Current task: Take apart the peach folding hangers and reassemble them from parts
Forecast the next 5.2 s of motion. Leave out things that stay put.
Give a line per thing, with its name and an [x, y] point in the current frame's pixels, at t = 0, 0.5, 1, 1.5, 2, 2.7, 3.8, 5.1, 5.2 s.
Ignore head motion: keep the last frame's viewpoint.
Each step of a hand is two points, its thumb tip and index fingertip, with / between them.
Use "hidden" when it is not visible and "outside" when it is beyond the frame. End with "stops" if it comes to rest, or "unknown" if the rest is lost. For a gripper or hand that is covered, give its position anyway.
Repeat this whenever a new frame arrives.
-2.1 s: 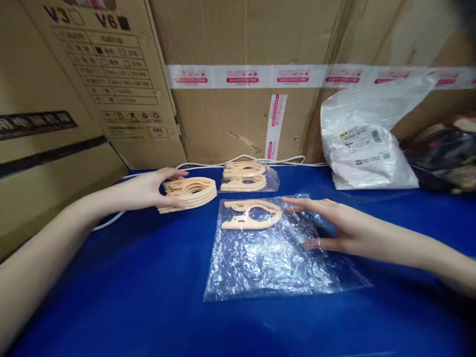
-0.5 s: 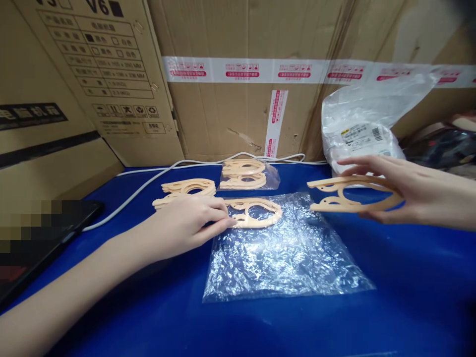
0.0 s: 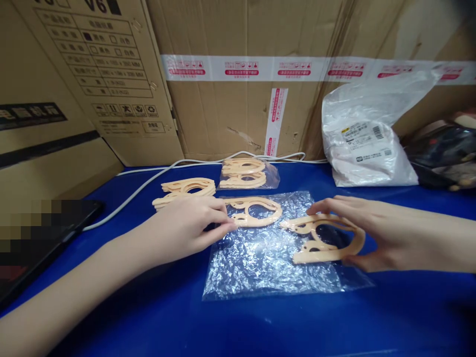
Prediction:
peach folding hanger: [326, 239] [306, 247] [281, 250] [265, 254] [256, 253] stops
peach folding hanger: [187, 187] [187, 187] [187, 187] [187, 187] [187, 187] [188, 189] [293, 234] [295, 220] [292, 220]
left hand: [234, 227]/[231, 234] [244, 286]/[234, 232] [248, 283]/[229, 235] [248, 283]/[228, 233] [248, 283]/[228, 236] [182, 200]/[181, 175] [278, 273]/[275, 192] [222, 199]/[231, 192] [218, 197]/[222, 195]
right hand: [345, 253]/[310, 215] [336, 262]/[304, 218] [320, 252]/[290, 215] [309, 252]/[283, 214] [305, 248]/[282, 216] [316, 209]/[300, 189] [305, 255]/[285, 204] [309, 237]/[291, 189] [315, 236]/[295, 191]

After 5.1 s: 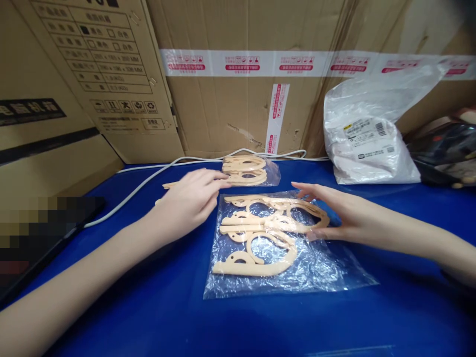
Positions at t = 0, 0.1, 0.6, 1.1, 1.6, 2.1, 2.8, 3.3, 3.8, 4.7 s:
peach folding hanger: [296, 216] [293, 216] [267, 210] [258, 209] [254, 208] stops
peach folding hanger: [170, 186] [170, 186] [170, 186] [170, 186] [170, 186] [170, 186] [189, 188] [189, 184] [265, 215] [280, 238]
left hand: [222, 196]/[231, 189] [218, 193]/[222, 192] [224, 197]/[223, 199] [225, 197]/[223, 199] [224, 195]/[224, 197] [219, 192]/[224, 196] [188, 204]/[188, 174] [186, 194]/[184, 170] [253, 239]/[260, 193] [278, 271]/[277, 216]
right hand: [310, 233]/[292, 186] [316, 233]/[296, 188] [290, 223]/[282, 191] [284, 220]/[275, 190] [282, 214]/[271, 185] [282, 215]/[272, 187] [300, 199]/[294, 176] [304, 194]/[296, 178] [304, 208]/[291, 185] [292, 276]/[269, 216]

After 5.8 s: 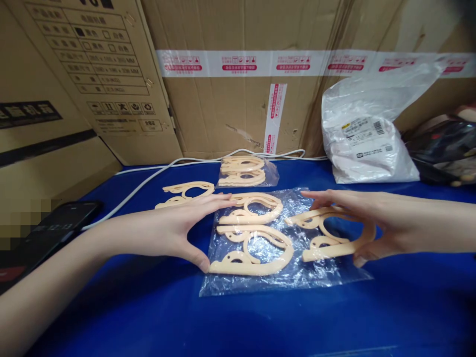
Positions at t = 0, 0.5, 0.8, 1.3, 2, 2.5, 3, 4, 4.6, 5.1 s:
peach folding hanger: [331, 233] [306, 245] [298, 246] [285, 255] [274, 249] [261, 250] [254, 251] stops
peach folding hanger: [187, 193] [187, 193] [187, 193] [187, 193] [187, 193] [187, 193] [187, 193] [187, 193] [187, 193] [191, 168]
right hand: [353, 256]/[305, 195] [341, 272]/[292, 208] [333, 255]/[293, 203] [329, 261]/[288, 206] [312, 273]/[275, 211] [302, 268]/[271, 209] [299, 256]/[272, 209] [299, 254]/[272, 207] [308, 219]/[287, 191] [309, 210]/[293, 186]

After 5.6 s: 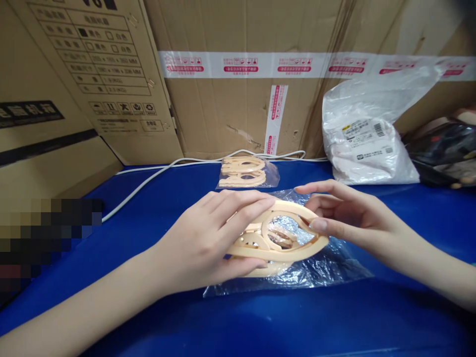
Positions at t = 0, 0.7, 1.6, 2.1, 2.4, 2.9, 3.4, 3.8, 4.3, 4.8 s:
clear plastic bag: [278, 246] [278, 246] [277, 244] [276, 243] [276, 242] [273, 242] [275, 242] [283, 241] [293, 242] [280, 238]
peach folding hanger: [253, 207] [253, 207] [253, 207] [253, 207] [253, 207] [253, 207] [253, 207] [254, 202] [261, 201] [256, 202]
peach folding hanger: [260, 267] [260, 267] [260, 267] [260, 267] [260, 267] [260, 267] [260, 267] [261, 252] [281, 256] hidden
peach folding hanger: [277, 231] [280, 238] [347, 205] [307, 224] [288, 225] [260, 228] [253, 228] [260, 229] [264, 224] [254, 222]
left hand: [263, 257]/[276, 203] [278, 277]/[279, 208] [252, 263]/[248, 204] unknown
right hand: [311, 222]/[295, 194] [300, 276]/[281, 210] [359, 222]/[326, 191] [324, 244]/[295, 202] [309, 248]/[284, 202] [298, 243]/[280, 205] [294, 224]/[282, 198] [306, 200]/[300, 181] [314, 186]/[300, 175] [305, 216]/[288, 183]

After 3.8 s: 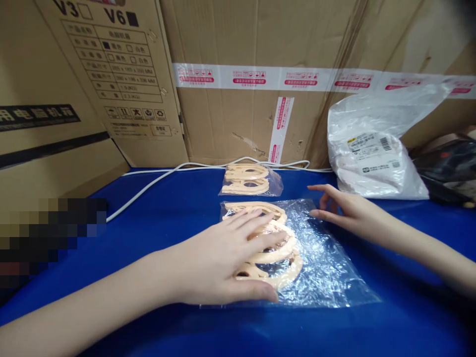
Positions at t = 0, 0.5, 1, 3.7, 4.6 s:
clear plastic bag: [284, 254] [296, 256] [281, 250] [251, 171] [254, 170]
peach folding hanger: [262, 266] [282, 272] hidden hidden hidden
left hand: [281, 302]/[287, 235] [324, 328]/[316, 254] [321, 322]/[328, 276] [233, 164]/[244, 166] [242, 171]/[230, 154]
right hand: [310, 212]/[304, 192] [318, 199]/[304, 186] [308, 230]/[292, 195] [263, 165]/[266, 147] [251, 153]/[250, 152]

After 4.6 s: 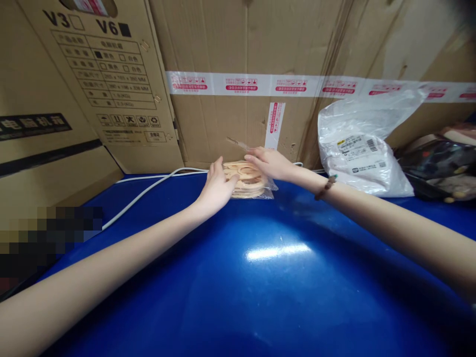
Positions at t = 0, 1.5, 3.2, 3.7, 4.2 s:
right hand: [246, 158]/[245, 157] [267, 252]/[258, 216] [263, 202]/[254, 182] unknown

